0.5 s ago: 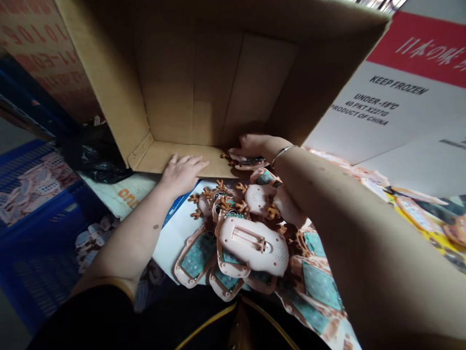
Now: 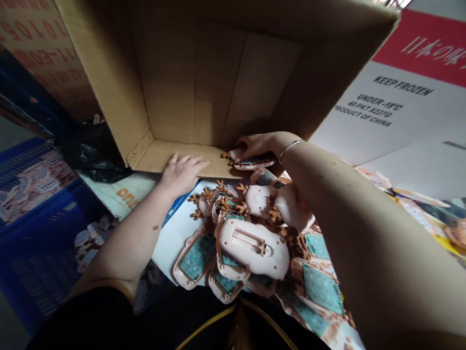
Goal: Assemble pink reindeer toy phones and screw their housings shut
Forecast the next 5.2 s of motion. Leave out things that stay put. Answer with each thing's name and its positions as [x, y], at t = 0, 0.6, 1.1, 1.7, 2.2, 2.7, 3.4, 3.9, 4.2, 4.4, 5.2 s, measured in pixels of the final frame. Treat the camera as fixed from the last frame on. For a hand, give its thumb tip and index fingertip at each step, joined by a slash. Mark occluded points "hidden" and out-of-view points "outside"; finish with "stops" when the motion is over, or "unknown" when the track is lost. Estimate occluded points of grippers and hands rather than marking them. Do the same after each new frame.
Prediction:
open brown cardboard box: [211, 83] [211, 86] [211, 84] [200, 72] [190, 68] [191, 64] stops
pink reindeer back shell with battery slot: [251, 158] [248, 159] [244, 158] [327, 171] [310, 160] [321, 197] [334, 238] [332, 237] [343, 248] stops
pink phone shell with green circuit board: hidden hidden hidden hidden hidden hidden hidden hidden hidden [465, 262] outside
left hand: [195, 175]/[207, 163] [196, 173]/[209, 161] [196, 172]/[208, 162] [206, 144]/[203, 146] [211, 156]/[212, 140] [251, 301]/[257, 283] [314, 331]/[323, 304] [328, 231]/[327, 226] [342, 225]/[351, 220] outside/[441, 249] outside
right hand: [237, 162]/[234, 149] [240, 149]/[240, 148] [247, 162]/[235, 148] [315, 180]/[314, 142] [307, 178]/[304, 135] unknown

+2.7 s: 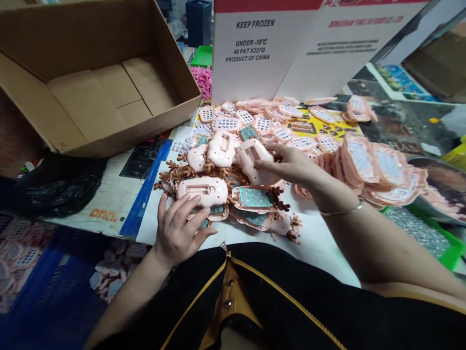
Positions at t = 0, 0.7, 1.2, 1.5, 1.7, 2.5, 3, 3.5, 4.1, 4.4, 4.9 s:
pink reindeer back shell with battery slot: [225, 138] [255, 161] [258, 162] [267, 165] stops
pink phone shell with green circuit board: hidden hidden hidden hidden [267, 134] [317, 256] [305, 251] [314, 257] [308, 256] [308, 258] [302, 259]
small brown plastic antler: hidden hidden hidden hidden hidden [375, 270] [357, 253] [330, 252] [342, 245] [338, 244] [340, 239]
left hand: [210, 225]/[207, 212] [256, 220]/[257, 202] [244, 158]/[249, 155] [244, 149]/[250, 143] [278, 149]/[264, 133] [321, 241]/[328, 240] [299, 224]/[319, 242] [316, 243]/[316, 245] [303, 234]/[319, 246] [307, 239]/[323, 245] [296, 228]/[326, 253]

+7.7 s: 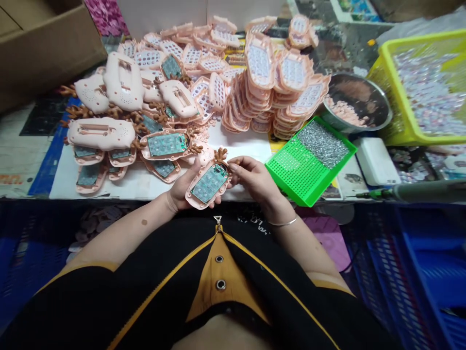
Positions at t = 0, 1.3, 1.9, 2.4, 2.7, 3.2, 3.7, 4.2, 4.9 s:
pink phone shell with green circuit board: [208, 184] [188, 165] [204, 184] [202, 170] [210, 167] [219, 165] [224, 175] [219, 174] [226, 176]
pink front shell with white keypad: hidden [216, 152] [237, 173] [232, 168] [220, 168] [229, 169] [234, 179] [228, 179] hidden
small brown plastic antler: [221, 156] [171, 121] [195, 141] [210, 137] [217, 135] [228, 133] [221, 139] [217, 139] [205, 157]
left hand: [202, 154]/[227, 176] [167, 126]/[199, 136] [185, 152]/[211, 155] [216, 148]/[212, 149] [233, 154]/[219, 147] [245, 170]/[223, 147] [235, 162]/[227, 162] [242, 170]/[226, 148] [235, 173]/[228, 164]
right hand: [231, 164]/[231, 163] [247, 172]/[238, 159] [253, 179]/[221, 170] [226, 195]/[215, 165] [209, 194]/[210, 158] [206, 198]/[209, 164] [225, 206]/[214, 185] [218, 203]/[211, 178] [233, 189]/[225, 171]

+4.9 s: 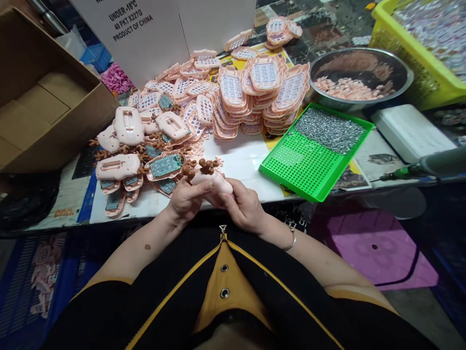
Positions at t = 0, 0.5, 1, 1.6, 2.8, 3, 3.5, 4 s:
pink phone shell with green circuit board: [212, 186] [209, 187] [224, 176] [228, 171] [202, 169] [202, 175] [250, 188] [251, 185]
small brown plastic antler: [189, 172] [188, 173] [216, 159] hidden hidden hidden [241, 161] [241, 159]
electric screwdriver with green tip: [435, 164] [435, 164] [435, 164] [435, 164] [435, 164] [435, 164] [435, 164] [447, 107]
left hand: [213, 182]/[214, 174] [214, 192]/[214, 179] [229, 182]/[224, 164] [235, 190]/[224, 163] [192, 164]/[211, 167] [191, 170]/[208, 162] [258, 182]/[263, 175] [263, 178]/[260, 174]
right hand: [220, 197]/[213, 180] [214, 200]/[217, 189] [229, 180]/[222, 171] [237, 165]/[215, 163] [202, 199]/[207, 198] [197, 202]/[210, 205] outside [350, 124]/[377, 106]

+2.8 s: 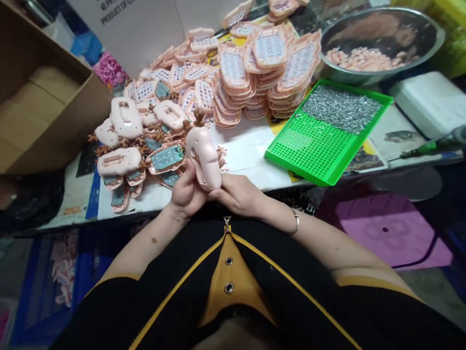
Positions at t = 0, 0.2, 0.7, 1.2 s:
pink phone shell with green circuit board: [204, 157] [205, 164] [255, 175] [256, 172]
electric screwdriver with green tip: [443, 143] [443, 143] [443, 143] outside
left hand: [194, 152]/[213, 155] [193, 158]/[210, 149] [264, 168]/[268, 161] [269, 163]/[265, 160]
right hand: [206, 189]/[210, 187] [200, 192]/[214, 194] outside [371, 94]/[402, 70]

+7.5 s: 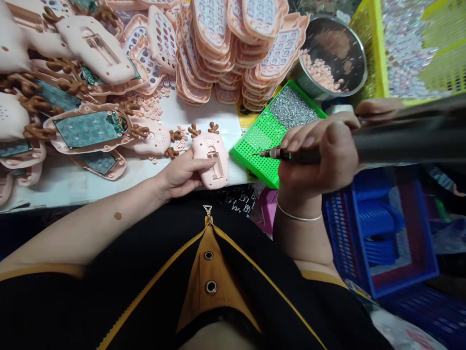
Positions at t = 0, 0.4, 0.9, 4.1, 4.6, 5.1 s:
pink phone shell with green circuit board: [210, 160] [210, 159] [211, 158] [215, 143] stops
small brown plastic antler: [194, 130] [192, 131] [193, 130] [200, 113] [197, 118] [202, 114]
electric screwdriver with green tip: [379, 139] [347, 171] [338, 181] [323, 165] [335, 170] [327, 159]
left hand: [220, 163]/[219, 150] [221, 161]/[219, 150] [223, 162]/[221, 151] [226, 139]/[221, 142] stops
right hand: [318, 120]/[315, 124] [276, 180]/[295, 165] [247, 187]/[274, 164] [235, 177]/[246, 170] [231, 182]/[247, 153] [221, 175]/[227, 163]

